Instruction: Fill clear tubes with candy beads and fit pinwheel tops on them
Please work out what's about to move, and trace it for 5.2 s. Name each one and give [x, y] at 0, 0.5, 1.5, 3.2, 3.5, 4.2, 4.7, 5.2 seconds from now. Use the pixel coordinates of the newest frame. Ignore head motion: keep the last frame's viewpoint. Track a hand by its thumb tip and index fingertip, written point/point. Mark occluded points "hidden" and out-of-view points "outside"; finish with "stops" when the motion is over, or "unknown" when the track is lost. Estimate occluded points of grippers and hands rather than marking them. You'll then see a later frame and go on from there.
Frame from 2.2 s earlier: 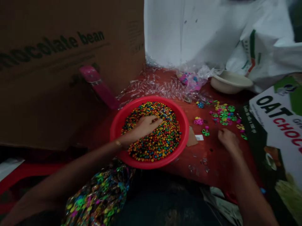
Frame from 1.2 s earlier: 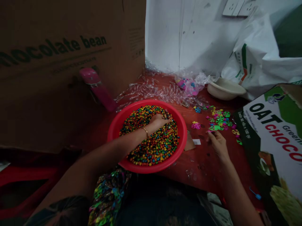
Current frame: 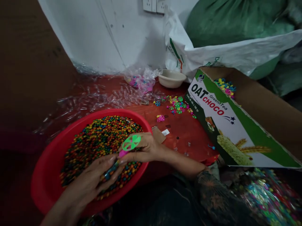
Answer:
green pinwheel top with pink cap: [131, 143] [138, 128] [140, 134] hidden hidden hidden hidden hidden
clear tube filled with candy beads: [120, 147] [125, 146] [118, 165] hidden hidden hidden hidden hidden
pink pinwheel top with yellow cap: [160, 118] [160, 118] [160, 118] [166, 113] [163, 115] [171, 115] [168, 114] [166, 114]
right hand: [117, 163]/[122, 159] [130, 143]/[129, 148] [123, 148]/[121, 148] [167, 115]/[165, 112] [169, 119]/[166, 114] [175, 114]/[173, 111] [172, 119]/[170, 115] [169, 117]/[168, 111]

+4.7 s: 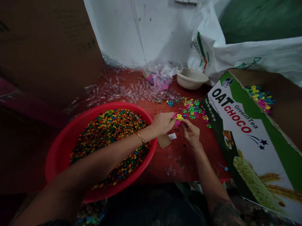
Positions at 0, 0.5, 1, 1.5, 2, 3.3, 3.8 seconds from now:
pink pinwheel top with yellow cap: [178, 119] [176, 118] [182, 124] [179, 117] [191, 123] [160, 122] [137, 118]
left hand: [176, 119]/[174, 123] [174, 118]/[175, 123] [183, 127]/[181, 134] [176, 120]/[174, 122] [178, 120]/[176, 117] [103, 145]/[106, 147] [114, 138]/[120, 128]
right hand: [182, 125]/[180, 120] [180, 122]/[180, 115] [184, 120]/[181, 115] [179, 123]/[178, 126] [193, 120]/[191, 121] [160, 130]/[157, 132] [135, 126]/[136, 129]

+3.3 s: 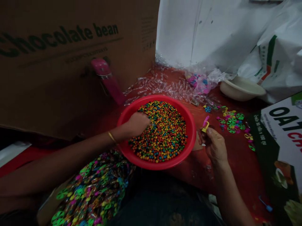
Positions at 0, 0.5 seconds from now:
pink pinwheel top with yellow cap: [206, 123] [188, 113]
left hand: [151, 126]/[151, 128] [165, 123]/[169, 117]
right hand: [207, 130]/[202, 131] [189, 119]/[185, 122]

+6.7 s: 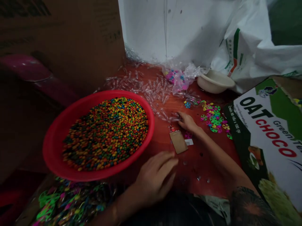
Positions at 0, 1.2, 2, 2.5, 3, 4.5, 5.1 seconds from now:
bunch of empty clear tubes: hidden [164, 134] [164, 120] [172, 124] [162, 126] hidden [160, 123]
cream plastic bowl: [215, 82] [213, 78] [209, 80] [209, 80] [207, 82] [208, 80] [213, 81]
left hand: [168, 171]/[176, 159] [170, 133]/[170, 135] [165, 130]/[167, 120] [167, 126]/[170, 121] [164, 122]/[166, 124] unknown
right hand: [179, 122]/[176, 113] [223, 67]/[228, 63] [171, 123]/[168, 116] [175, 119]/[172, 120] [207, 75]/[211, 73] [195, 75]/[203, 72] [166, 124]/[164, 119]

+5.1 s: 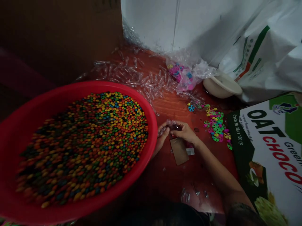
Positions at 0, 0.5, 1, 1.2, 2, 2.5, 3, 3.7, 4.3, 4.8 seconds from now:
left hand: [169, 128]/[170, 123] [167, 128]/[161, 118] unknown
right hand: [170, 132]/[167, 125] [164, 137]/[159, 120] [196, 98]/[200, 91] [189, 95]/[193, 92] [197, 125]/[195, 119] [182, 131]/[178, 122] [176, 124]/[173, 118] [173, 125]/[171, 120] [185, 120]/[182, 116] [198, 133]/[194, 128]

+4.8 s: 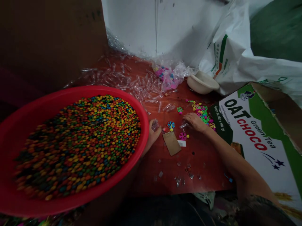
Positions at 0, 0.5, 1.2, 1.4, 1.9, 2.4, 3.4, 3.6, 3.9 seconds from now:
bunch of empty clear tubes: [155, 126] [157, 128] [153, 145] [153, 148] [155, 148] [158, 152] [156, 148] [156, 147] [157, 151]
left hand: [159, 127]/[157, 121] [162, 129]/[160, 124] [160, 146]/[159, 141] [162, 150]/[160, 146] [160, 152]/[157, 146] [161, 155]/[159, 149] [164, 152]/[160, 146] [162, 148]/[158, 144] [163, 154]/[158, 148]
right hand: [187, 125]/[182, 121] [180, 126]/[184, 126] [158, 144]/[159, 136] [159, 151]/[159, 137] [160, 159]/[157, 139] [159, 162]/[159, 142] [156, 151]/[156, 140] [156, 154]/[155, 142] [158, 156]/[155, 145]

